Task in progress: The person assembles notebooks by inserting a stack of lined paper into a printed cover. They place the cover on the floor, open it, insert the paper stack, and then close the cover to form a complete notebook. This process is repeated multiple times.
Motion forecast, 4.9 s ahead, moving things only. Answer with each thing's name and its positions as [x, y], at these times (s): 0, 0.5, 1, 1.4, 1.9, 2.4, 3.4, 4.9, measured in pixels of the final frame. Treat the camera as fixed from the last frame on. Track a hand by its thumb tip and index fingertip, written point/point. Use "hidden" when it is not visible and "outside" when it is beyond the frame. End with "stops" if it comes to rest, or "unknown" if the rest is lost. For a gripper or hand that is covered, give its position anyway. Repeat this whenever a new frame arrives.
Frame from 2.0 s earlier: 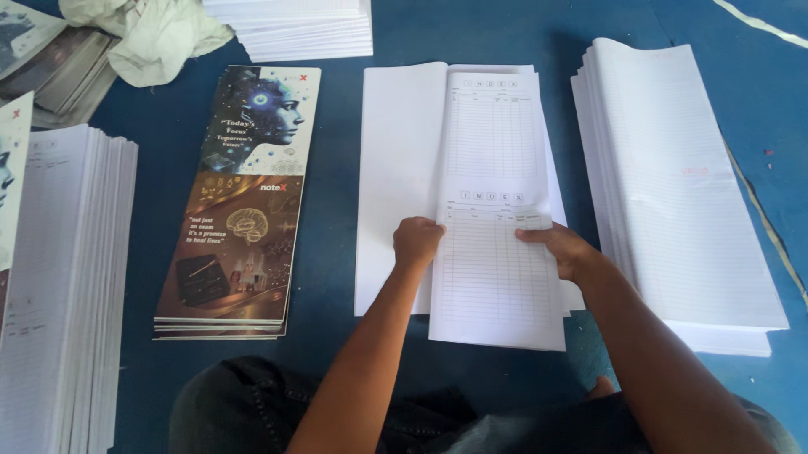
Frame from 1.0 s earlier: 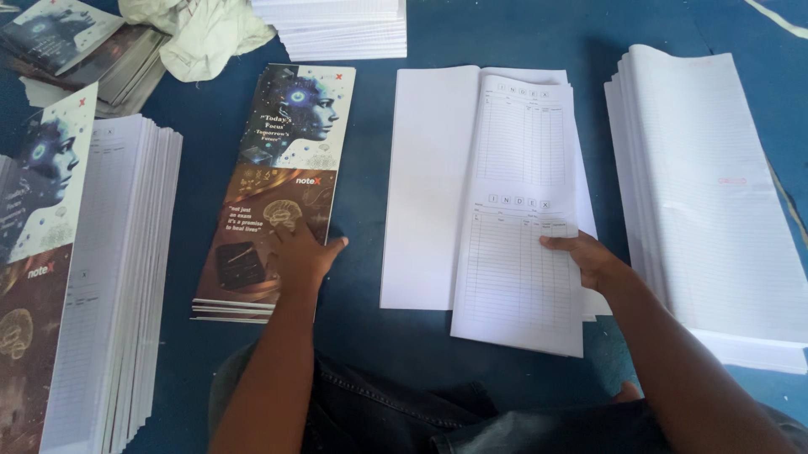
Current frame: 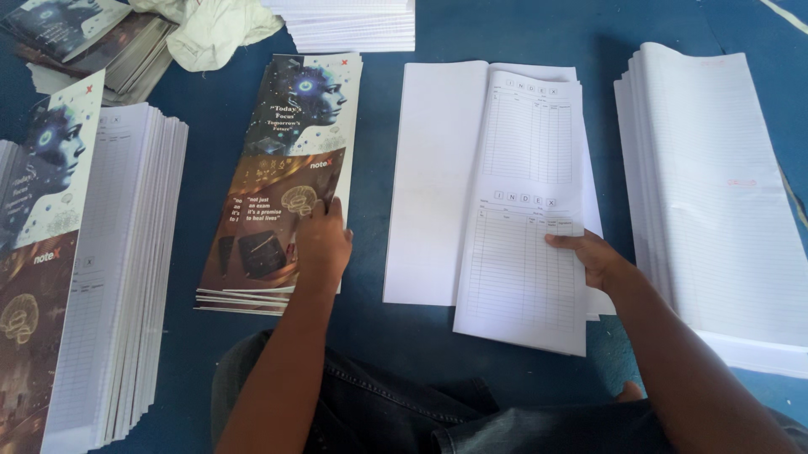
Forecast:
printed noteX notebook cover: [297, 174] [290, 170] [301, 178] [356, 189] [419, 182] [447, 187] [479, 198] [485, 187]
lined paper stack with index page: [525, 206] [526, 205] [527, 208] [533, 208] [559, 191] [551, 190] [541, 207] hidden
left hand: [345, 233]/[334, 202] [339, 234]/[319, 184] [353, 245]/[328, 190] [392, 273]/[373, 211] [455, 262]/[446, 206] [508, 256]/[487, 207] [538, 275]/[535, 243] [428, 224]/[422, 197]
right hand: [542, 238]/[547, 230] [544, 239]/[547, 229] [545, 240]/[546, 228] [551, 238]/[557, 223] [574, 223]/[579, 204] [569, 221]/[572, 203] [522, 227]/[513, 218] [519, 226]/[516, 215]

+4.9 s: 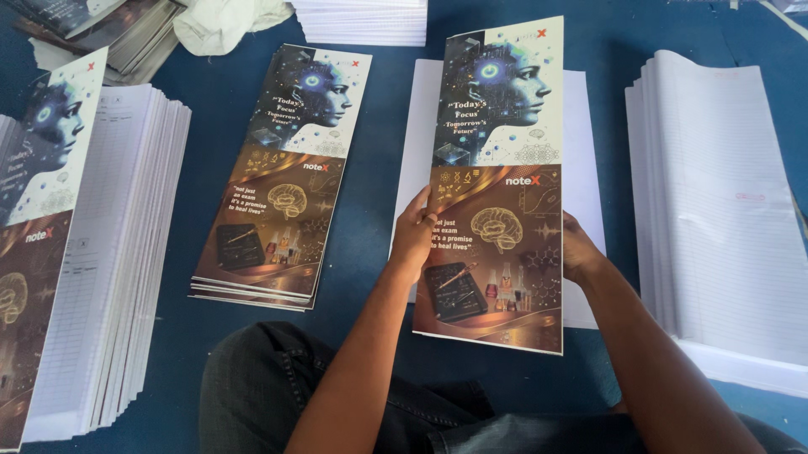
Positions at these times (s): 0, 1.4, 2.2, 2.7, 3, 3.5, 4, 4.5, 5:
printed noteX notebook cover: [496, 180] [508, 173] [489, 194] [490, 192] [490, 191] [489, 192] [488, 191] [464, 182] [367, 161]
left hand: [434, 215]/[430, 188] [447, 198]/[440, 169] [448, 218]/[430, 187] [449, 215]/[433, 185] [448, 214]/[433, 185] [450, 215]/[436, 189] [444, 214]/[447, 200] [418, 201]/[421, 191] [316, 179]/[323, 167]
right hand: [528, 222]/[525, 212] [535, 231]/[528, 217] [522, 232]/[521, 222] [533, 224]/[529, 218] [530, 223]/[533, 209] [524, 229]/[524, 220] [524, 227]/[524, 218] [505, 218]/[503, 210] [416, 202]/[415, 193]

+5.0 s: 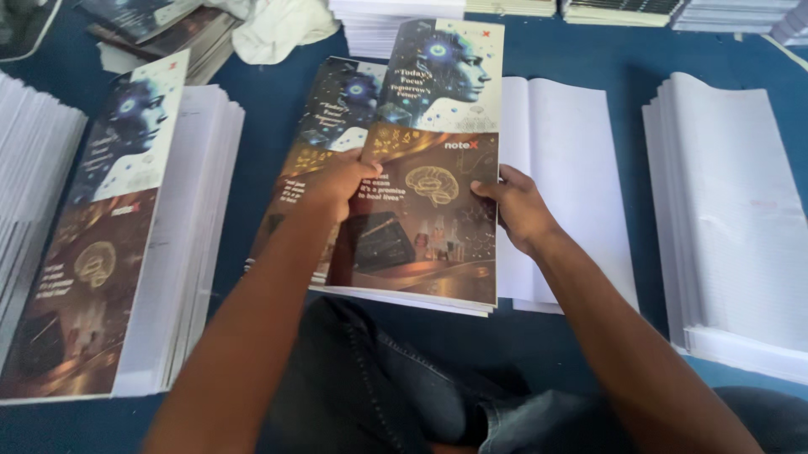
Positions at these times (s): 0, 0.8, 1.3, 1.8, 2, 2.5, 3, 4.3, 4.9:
printed noteX notebook cover: [429, 151] [170, 154] [66, 206] [94, 217] [93, 220] [103, 219] [109, 218] [101, 210] [101, 210]
left hand: [380, 167]/[384, 158] [100, 177]/[112, 158] outside [24, 255]/[34, 240] [24, 251]/[33, 236] [38, 248]/[46, 243] [48, 245]/[55, 246] [266, 172]/[265, 149] [402, 220]/[417, 210]
right hand: [475, 185]/[472, 179] [225, 194]/[219, 171] [118, 245]/[116, 224] [136, 266]/[136, 249] [140, 268]/[140, 252] [143, 267]/[151, 254] [148, 266]/[169, 253] [363, 199]/[377, 176] [502, 256]/[515, 237]

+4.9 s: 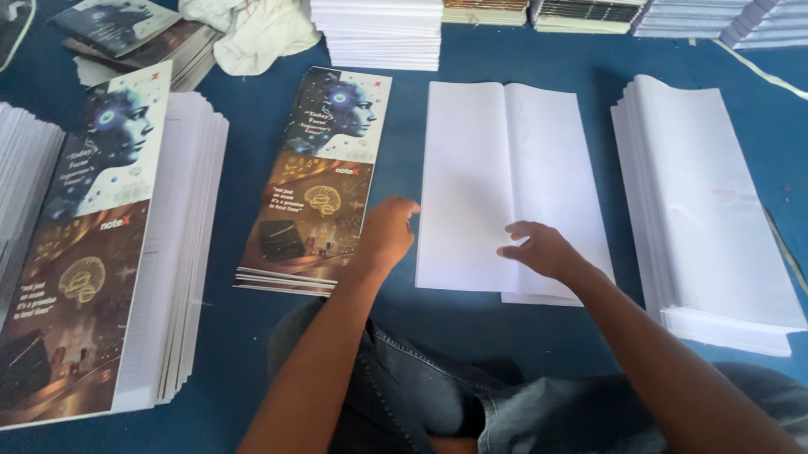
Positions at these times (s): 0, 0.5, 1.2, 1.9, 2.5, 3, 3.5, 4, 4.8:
left hand: [401, 220]/[416, 210] [424, 249]/[412, 236] [441, 244]/[441, 248] [458, 236]/[454, 246] [460, 236]/[458, 243] [459, 237]/[457, 243] [444, 243]/[443, 246] [446, 218]/[448, 230] [443, 239]/[448, 241]
right hand: [500, 251]/[511, 232] [543, 301]/[539, 255] [560, 291]/[542, 252] [468, 275]/[467, 259] [479, 264]/[481, 263] [479, 267]/[484, 269] [494, 253]/[503, 263] [487, 257]/[492, 259] [627, 212]/[636, 204]

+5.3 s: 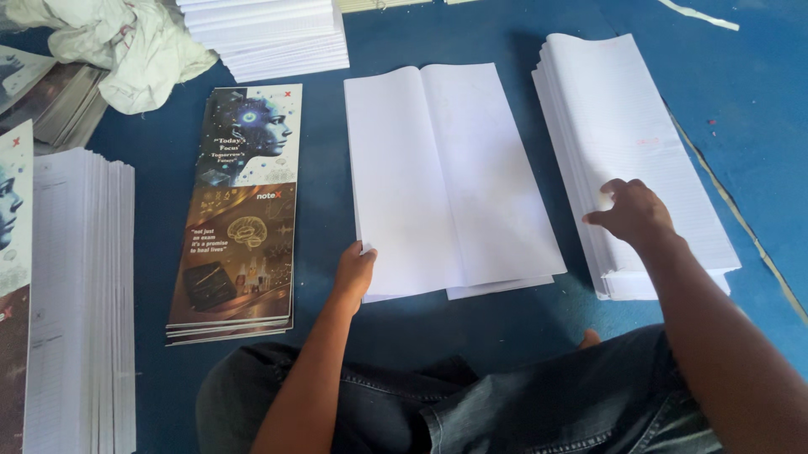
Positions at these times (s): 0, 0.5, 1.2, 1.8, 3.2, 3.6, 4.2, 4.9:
white index sheet: [446, 174] [448, 175] [446, 172] [445, 173] [436, 176] [427, 180] [444, 165] [482, 174]
folded lined paper bundle: [634, 149] [634, 151] [620, 156] [606, 164] [567, 157] [516, 152] [501, 158] [536, 178]
left hand: [374, 252]/[381, 251] [376, 251]/[382, 247] [374, 252]/[381, 249] [375, 251]/[382, 247] [373, 246]/[375, 225] [368, 251]/[365, 210] [439, 232]/[441, 189] [432, 212]/[416, 197]
right hand: [585, 221]/[610, 193] [597, 221]/[616, 195] [629, 200]/[679, 197] [619, 205]/[659, 216] [596, 170]/[597, 156] [542, 167]/[545, 152] [521, 171]/[523, 159] [516, 173]/[519, 167]

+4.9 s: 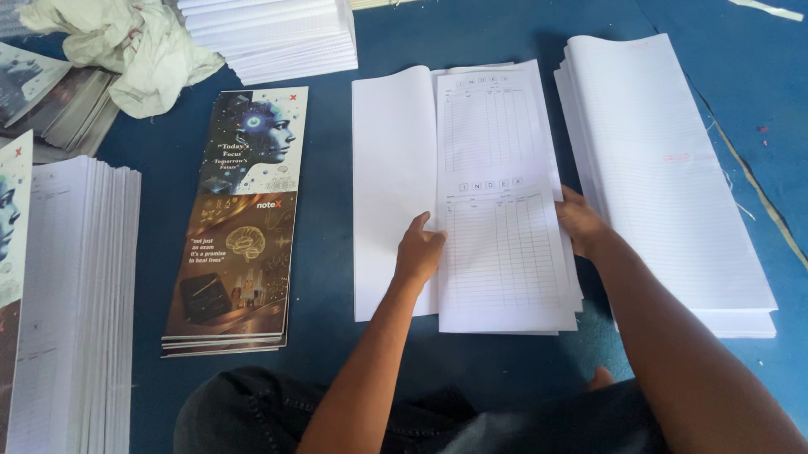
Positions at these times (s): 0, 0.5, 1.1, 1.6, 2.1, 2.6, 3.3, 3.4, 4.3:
white index sheet: [499, 193] [496, 199] [494, 185] [482, 178] [481, 173] [478, 169] [476, 167] stops
left hand: [442, 234]/[425, 215] [438, 231]/[431, 213] [435, 215]/[429, 198] [420, 190]/[422, 170] [416, 184]/[411, 163] [411, 180]/[407, 162] [411, 177]/[407, 159] [411, 177]/[407, 159] [416, 167]/[429, 175]
right hand: [536, 194]/[541, 185] [530, 202]/[527, 214] [527, 187]/[532, 172] [524, 177]/[518, 169] [518, 181]/[508, 169] [511, 177]/[505, 173] [510, 178]/[505, 171] [509, 179]/[505, 171] [511, 172]/[506, 177]

